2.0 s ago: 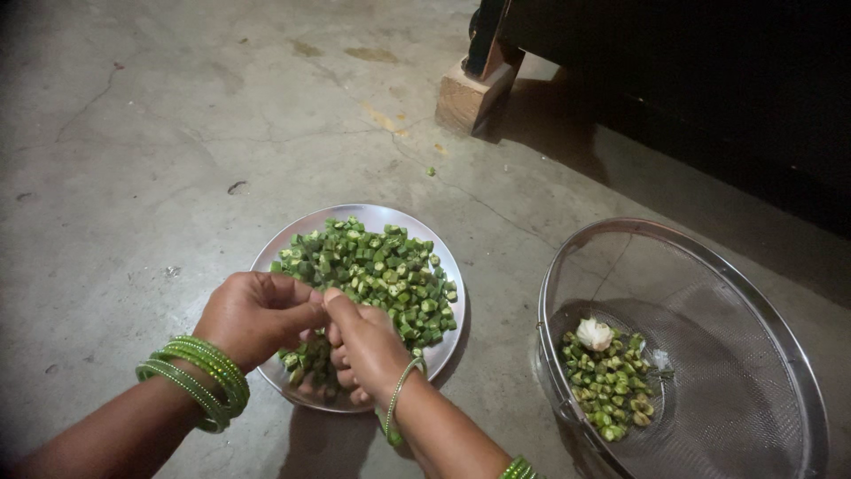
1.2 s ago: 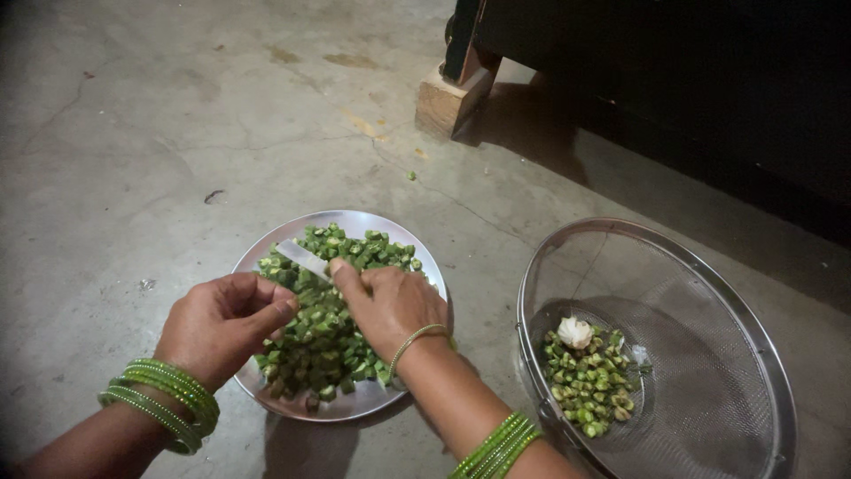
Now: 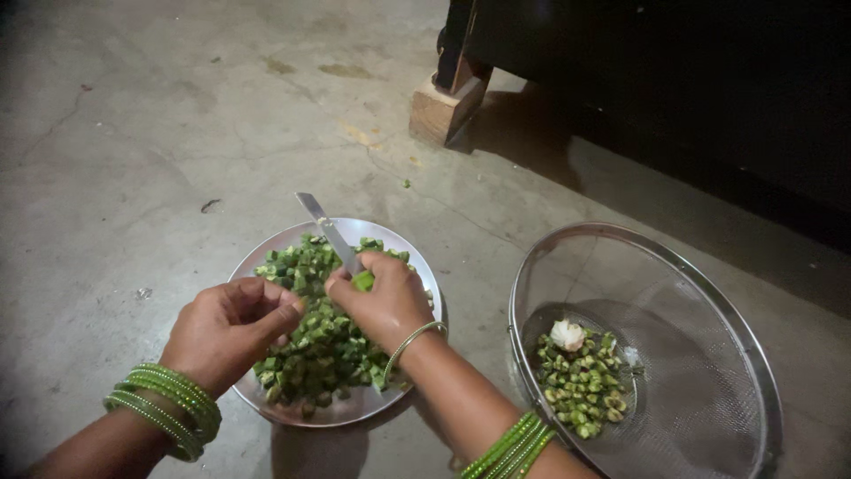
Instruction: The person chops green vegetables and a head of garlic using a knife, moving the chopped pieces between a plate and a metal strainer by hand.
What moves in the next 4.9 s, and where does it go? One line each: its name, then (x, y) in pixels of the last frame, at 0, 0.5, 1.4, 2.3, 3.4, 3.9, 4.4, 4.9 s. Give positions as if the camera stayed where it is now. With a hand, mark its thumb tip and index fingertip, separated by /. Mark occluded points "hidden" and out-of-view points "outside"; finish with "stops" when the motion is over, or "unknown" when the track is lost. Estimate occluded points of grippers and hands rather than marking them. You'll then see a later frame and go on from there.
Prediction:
green-handled knife: (356, 270) (405, 249) (577, 260) (648, 259) (633, 333) (596, 363) (578, 371) (590, 359)
metal mesh strainer: (642, 359) (642, 359) (642, 359) (642, 359) (689, 446) outside stops
white head of garlic: (566, 335) (566, 335) (566, 335) (566, 335) (566, 335) (538, 375) stops
left hand: (302, 305)/(294, 318) (366, 288)/(366, 285) (535, 314)/(519, 274) (612, 361)/(598, 323) outside/(517, 468) (533, 438)/(534, 373) (527, 394)/(511, 357) (545, 390)/(540, 350)
right hand: (325, 283)/(339, 279) (375, 266)/(376, 269) (553, 265)/(559, 284) (624, 260)/(620, 278) (610, 364)/(604, 348) (577, 387)/(572, 379) (561, 385)/(561, 384) (567, 376)/(564, 373)

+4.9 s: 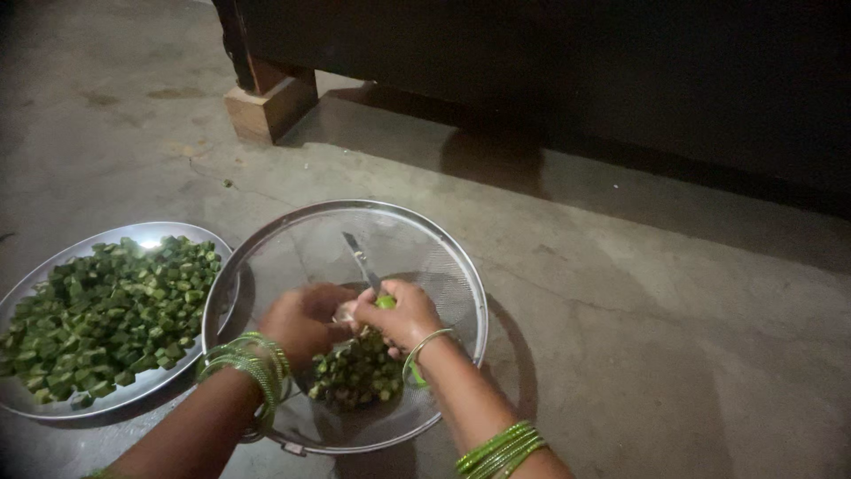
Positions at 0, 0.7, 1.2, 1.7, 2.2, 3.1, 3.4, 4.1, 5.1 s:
green-handled knife: (380, 294) (366, 287) (365, 294) (347, 288) (345, 282) (352, 309) (339, 312) (337, 322) (345, 332)
white head of garlic: (344, 317) (331, 297) (330, 307) (328, 304) (327, 300) (292, 302) hidden hidden (301, 301)
left hand: (352, 331)/(353, 299) (330, 298)/(341, 285) (338, 306)/(347, 307) (332, 299)/(345, 324) (319, 296)/(342, 314) (283, 282)/(305, 278) (290, 283)/(304, 285) (294, 283)/(302, 288) (303, 286)/(314, 289)
right hand: (352, 312)/(362, 311) (335, 287)/(353, 293) (326, 290)/(343, 305) (335, 289)/(358, 293) (334, 279)/(354, 305) (353, 313)/(340, 303) (370, 340)/(341, 319) (335, 327)/(323, 319) (339, 330)/(326, 326)

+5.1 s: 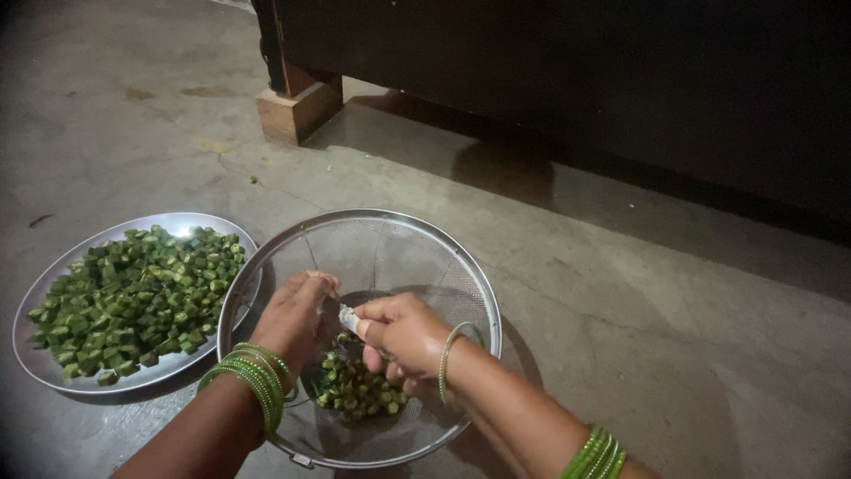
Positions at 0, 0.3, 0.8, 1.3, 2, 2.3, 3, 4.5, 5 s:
green-handled knife: (366, 330) (372, 344) (378, 297) (377, 306) (366, 305) (362, 306) (359, 309) (388, 290) (386, 284)
white head of garlic: (323, 298) (329, 295) (312, 301) (321, 296) (317, 298) (316, 300) (322, 297) (344, 298) (353, 303)
left hand: (325, 283)/(335, 286) (319, 278)/(337, 281) (297, 283)/(322, 271) (309, 271)/(323, 274) (307, 274)/(329, 275) (315, 276)/(326, 271) (316, 275)/(334, 273) (335, 276)/(362, 281) (342, 292)/(358, 297)
right hand: (361, 327)/(346, 324) (359, 333)/(344, 327) (376, 296)/(362, 294) (378, 306)/(367, 306) (363, 305)/(355, 317) (384, 329)/(356, 316) (372, 329)/(360, 316) (341, 292)/(355, 282) (362, 274)/(371, 276)

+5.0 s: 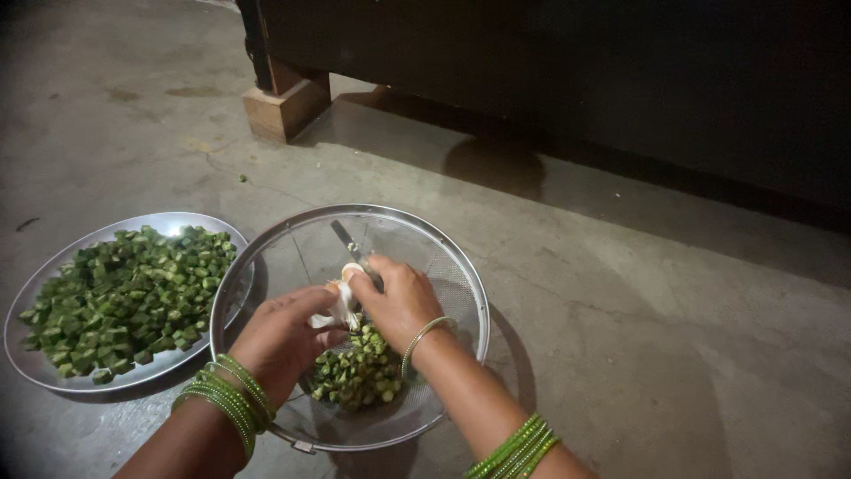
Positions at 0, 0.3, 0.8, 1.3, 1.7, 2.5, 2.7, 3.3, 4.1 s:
green-handled knife: (375, 281) (396, 287) (407, 287) (381, 291) (377, 293) (383, 281) (389, 280) (414, 272) (359, 300)
white head of garlic: (340, 301) (344, 297) (326, 302) (322, 302) (321, 364) stops
garlic clove: (352, 273) (366, 267) (389, 243) (348, 284) (345, 289) (346, 288) (343, 290) (323, 281) (335, 282)
left hand: (330, 290)/(347, 294) (330, 293)/(347, 292) (311, 301)/(334, 295) (306, 288)/(315, 294) (330, 293)/(335, 293) (336, 288)/(342, 295) (329, 290)/(338, 291) (314, 283)/(330, 277) (322, 287)/(334, 275)
right hand: (350, 271)/(360, 273) (367, 260)/(365, 280) (391, 235)/(380, 245) (344, 291)/(359, 284) (342, 299)/(353, 296) (352, 290)/(356, 290) (355, 285)/(352, 289) (373, 288)/(396, 287) (345, 264)/(350, 312)

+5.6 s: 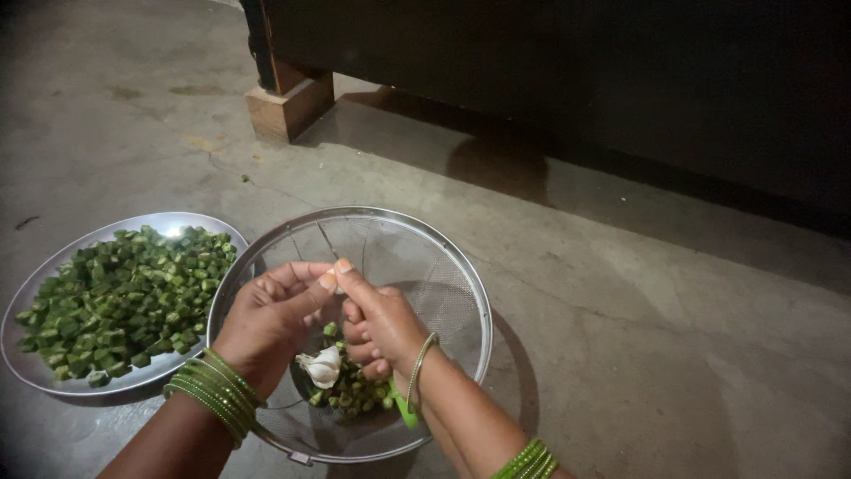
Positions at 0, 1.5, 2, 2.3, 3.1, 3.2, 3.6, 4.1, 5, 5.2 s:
green-handled knife: (359, 306) (364, 302) (372, 292) (379, 291) (390, 283) (389, 281) (389, 286) (367, 300) (368, 288) (369, 286)
garlic clove: (334, 277) (338, 277) (335, 281) (333, 283) (321, 296) (314, 299) (324, 289) (339, 280) (339, 272) (340, 272)
right hand: (344, 261)/(361, 315) (349, 267)/(358, 315) (340, 276)/(354, 310) (339, 291)/(345, 289) (357, 286)/(358, 283) (356, 280)/(354, 280) (355, 276)/(354, 278) (349, 263)/(354, 305) stops

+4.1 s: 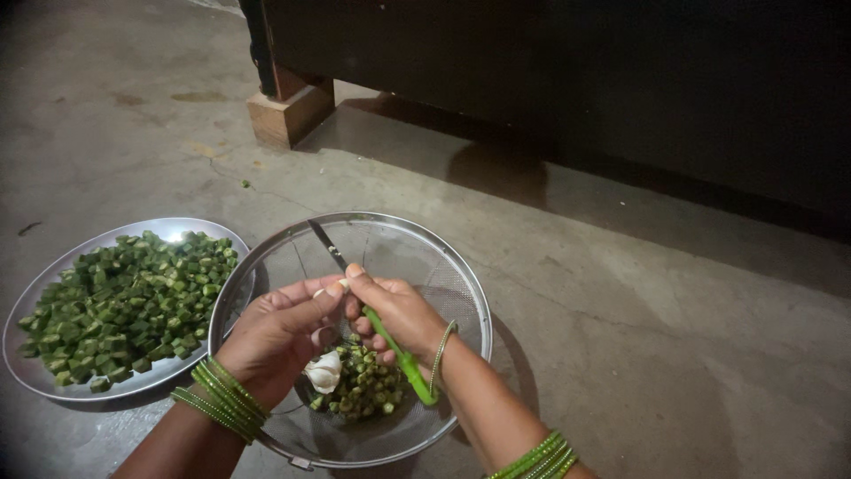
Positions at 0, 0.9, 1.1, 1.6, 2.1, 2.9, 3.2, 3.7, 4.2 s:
green-handled knife: (367, 306) (368, 295) (370, 292) (370, 279) (365, 279) (424, 285) (426, 269) (411, 247) (415, 239)
garlic clove: (339, 286) (339, 279) (340, 279) (345, 278) (339, 277) (316, 280) (327, 261) (369, 247) (377, 245)
left hand: (330, 290)/(351, 286) (330, 284)/(349, 277) (329, 285)/(345, 278) (327, 282)/(339, 275) (330, 284)/(339, 270) (311, 290)/(318, 273) (321, 268)/(326, 254) (364, 254)/(368, 237) (375, 253)/(376, 238)
right hand: (350, 269)/(355, 311) (351, 265)/(353, 307) (350, 266)/(357, 309) (353, 268)/(354, 292) (348, 271)/(364, 301) (411, 290)/(414, 273) (415, 282)/(419, 267) (379, 249)/(380, 255) (382, 245)/(384, 247)

